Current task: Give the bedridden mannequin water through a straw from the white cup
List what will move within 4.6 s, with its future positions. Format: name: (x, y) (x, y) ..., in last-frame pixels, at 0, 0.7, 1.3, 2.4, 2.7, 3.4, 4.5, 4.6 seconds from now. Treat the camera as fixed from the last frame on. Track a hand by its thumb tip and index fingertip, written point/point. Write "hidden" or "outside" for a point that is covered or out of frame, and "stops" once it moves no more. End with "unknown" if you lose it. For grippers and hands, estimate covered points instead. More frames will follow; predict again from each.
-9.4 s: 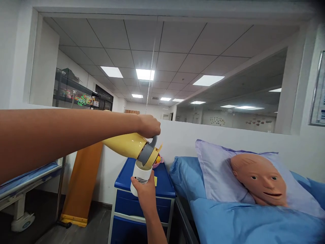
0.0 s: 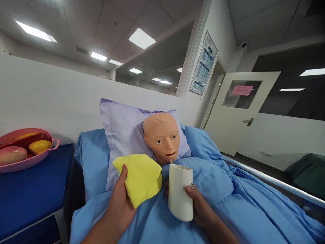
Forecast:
white cup with straw: (181, 192) (181, 194) (180, 194) (178, 196) (178, 196) (178, 197) (186, 194) (188, 194)
yellow cloth: (140, 177) (140, 179) (140, 185) (139, 187) (139, 187) (139, 188) (147, 166) (164, 162)
left hand: (129, 166)/(136, 164) (130, 176)/(138, 170) (142, 187)/(141, 176) (137, 187)/(138, 176) (137, 187)/(138, 176) (137, 187)/(137, 176) (168, 171)/(155, 156) (179, 169)/(164, 150)
right hand: (184, 186)/(170, 182) (186, 191)/(171, 183) (182, 189)/(171, 183) (176, 192)/(170, 185) (176, 193)/(170, 184) (177, 193)/(170, 183) (188, 191)/(180, 178) (190, 189)/(183, 175)

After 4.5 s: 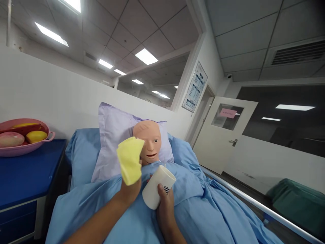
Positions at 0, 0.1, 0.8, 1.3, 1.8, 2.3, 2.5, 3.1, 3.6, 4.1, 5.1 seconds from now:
yellow cloth: (130, 159) (143, 157) (155, 154) (151, 162) (154, 159) (149, 162) (154, 157) (149, 161) (149, 162) (132, 174) (126, 175)
left hand: (145, 164)/(138, 153) (153, 162)/(145, 148) (154, 162)/(162, 155) (154, 173)/(160, 166) (156, 170)/(161, 163) (153, 174)/(159, 168) (154, 171)/(160, 165) (154, 173)/(159, 166) (153, 172)/(156, 166) (126, 177)/(126, 166) (124, 177)/(125, 170)
right hand: (159, 183)/(157, 175) (161, 182)/(160, 174) (165, 181)/(166, 172) (164, 180)/(165, 171) (163, 180)/(164, 172) (162, 180)/(163, 171) (162, 180)/(162, 172) (161, 181)/(161, 172) (160, 180)/(162, 172) (154, 185)/(154, 179) (153, 181)/(151, 177)

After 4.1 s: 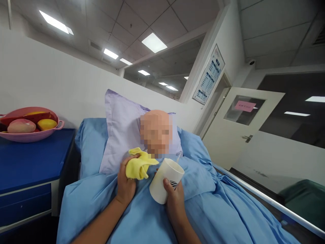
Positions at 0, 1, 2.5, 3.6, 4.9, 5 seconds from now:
yellow cloth: (140, 164) (134, 165) stops
left hand: (134, 167)/(134, 156) (132, 166)/(133, 160) stops

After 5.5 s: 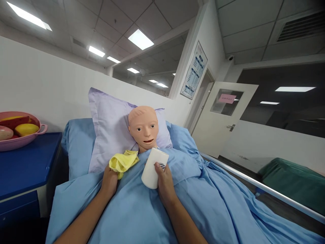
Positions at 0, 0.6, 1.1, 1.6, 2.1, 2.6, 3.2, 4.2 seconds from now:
white cup with straw: (154, 168) (151, 171) (151, 171) (152, 170) (152, 170) (163, 166) stops
yellow cloth: (123, 162) (124, 162) (124, 162) (125, 162) (125, 161) (122, 143) (149, 140) (147, 141)
left hand: (122, 165)/(122, 160) (122, 164)/(123, 160) (121, 165)/(123, 160) (121, 165)/(123, 160) (121, 164)/(124, 157) (122, 147)/(119, 138) (154, 152)/(159, 146) (152, 152)/(156, 147)
right hand: (155, 161)/(154, 158) (148, 166)/(148, 160) (149, 165)/(149, 160) (150, 164)/(149, 160) (151, 166)/(151, 159) (163, 161)/(164, 156) (164, 160)/(165, 155) (161, 160)/(163, 155)

